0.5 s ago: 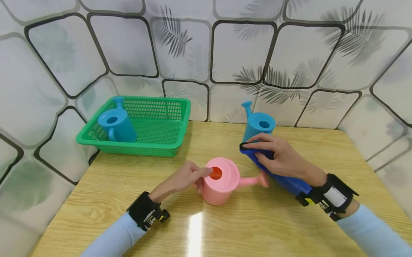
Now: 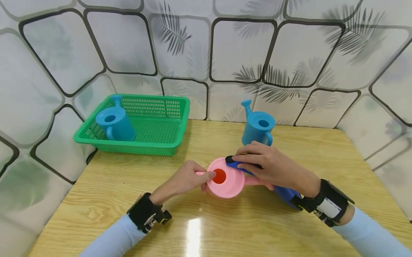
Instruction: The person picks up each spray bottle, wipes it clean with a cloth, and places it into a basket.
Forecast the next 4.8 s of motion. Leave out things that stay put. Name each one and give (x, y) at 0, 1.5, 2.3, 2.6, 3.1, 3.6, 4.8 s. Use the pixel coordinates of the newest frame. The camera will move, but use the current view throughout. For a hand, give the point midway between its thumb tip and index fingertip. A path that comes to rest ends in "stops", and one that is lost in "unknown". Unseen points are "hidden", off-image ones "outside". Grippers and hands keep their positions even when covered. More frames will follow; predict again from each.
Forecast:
pink watering can: (225, 179) (224, 179) (226, 182) (225, 183) (223, 181) (225, 182) (236, 194)
blue and black cloth: (274, 182) (261, 165) (268, 186) (268, 186) (269, 170) (262, 179) (270, 190)
left hand: (210, 183) (211, 183) (206, 185) (206, 185) (206, 183) (204, 185) (216, 210)
right hand: (237, 167) (232, 197) (242, 173) (242, 182) (239, 200) (243, 181) (239, 170)

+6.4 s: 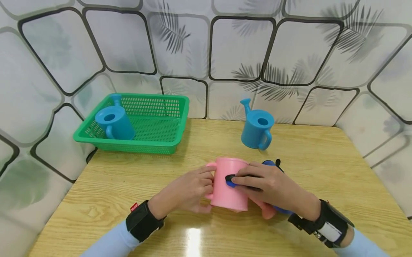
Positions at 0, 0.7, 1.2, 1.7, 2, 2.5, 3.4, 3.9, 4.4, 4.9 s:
pink watering can: (230, 187) (232, 189) (229, 186) (226, 179) (226, 180) (228, 189) (228, 188) (225, 181) stops
blue and black cloth: (268, 181) (271, 191) (267, 188) (273, 176) (273, 176) (268, 193) (271, 196) (272, 178) (273, 178) (270, 188)
right hand: (236, 188) (244, 168) (237, 185) (232, 205) (233, 203) (240, 183) (244, 183) (239, 202) (239, 206) (242, 190)

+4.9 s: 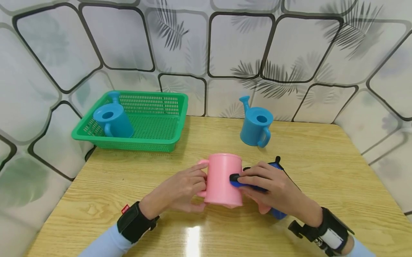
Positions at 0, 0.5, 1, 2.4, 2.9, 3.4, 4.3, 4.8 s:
pink watering can: (224, 180) (226, 184) (226, 182) (221, 177) (221, 180) (219, 177) (213, 170) (220, 177)
blue and black cloth: (269, 186) (269, 191) (271, 192) (272, 194) (270, 192) stops
left hand: (205, 198) (204, 202) (206, 199) (202, 196) (201, 197) (198, 196) (193, 189) (201, 194)
right hand: (241, 188) (250, 169) (249, 173) (245, 180) (248, 169) (251, 182) (258, 193) (250, 189)

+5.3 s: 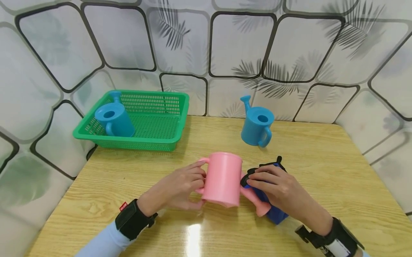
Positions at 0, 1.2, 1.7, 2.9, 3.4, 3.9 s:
pink watering can: (223, 179) (144, 108) (144, 120) stops
blue watering can: (257, 126) (257, 126) (257, 126) (257, 126) (257, 123) (209, 158)
blue and black cloth: (268, 193) (271, 192) (270, 192) (270, 192) (270, 192) (271, 180)
left hand: (203, 195) (141, 132) (133, 132) (201, 127) (264, 135) (198, 156)
right hand: (253, 186) (259, 189) (260, 193) (258, 194) (259, 195) (271, 171)

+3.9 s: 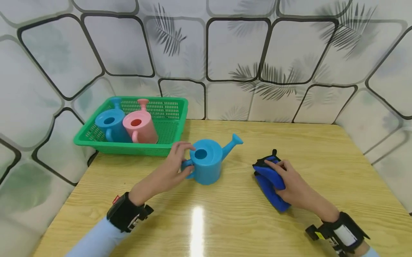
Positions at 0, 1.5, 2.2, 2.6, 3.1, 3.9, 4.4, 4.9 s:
blue watering can: (207, 161) (227, 173) (224, 174) (223, 176) (210, 162) (223, 171) (221, 166) (219, 166)
blue and black cloth: (270, 182) (272, 175) (271, 180) (266, 190) (266, 177) (265, 157) (265, 166) (262, 171)
left hand: (196, 159) (210, 158) (205, 158) (203, 159) (189, 151) (203, 156) (200, 154) (199, 154)
right hand: (270, 173) (224, 179) (226, 177) (234, 162) unknown

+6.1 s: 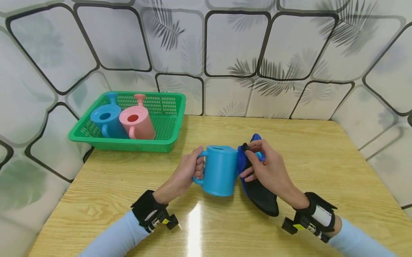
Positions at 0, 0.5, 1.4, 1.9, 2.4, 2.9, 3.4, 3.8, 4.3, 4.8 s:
blue watering can: (220, 171) (218, 168) (219, 167) (215, 163) (217, 165) (220, 168) (217, 163) (218, 164) (213, 163) (214, 165)
blue and black cloth: (256, 181) (261, 152) (254, 154) (250, 153) (251, 154) (256, 152) (256, 149) (255, 152) (251, 153) (251, 153)
left hand: (200, 156) (199, 155) (199, 154) (191, 151) (193, 154) (198, 157) (195, 153) (195, 154) (189, 151) (190, 152)
right hand: (244, 152) (236, 161) (228, 171) (227, 186) (231, 183) (243, 159) (246, 154) (236, 162) (232, 179) (235, 181)

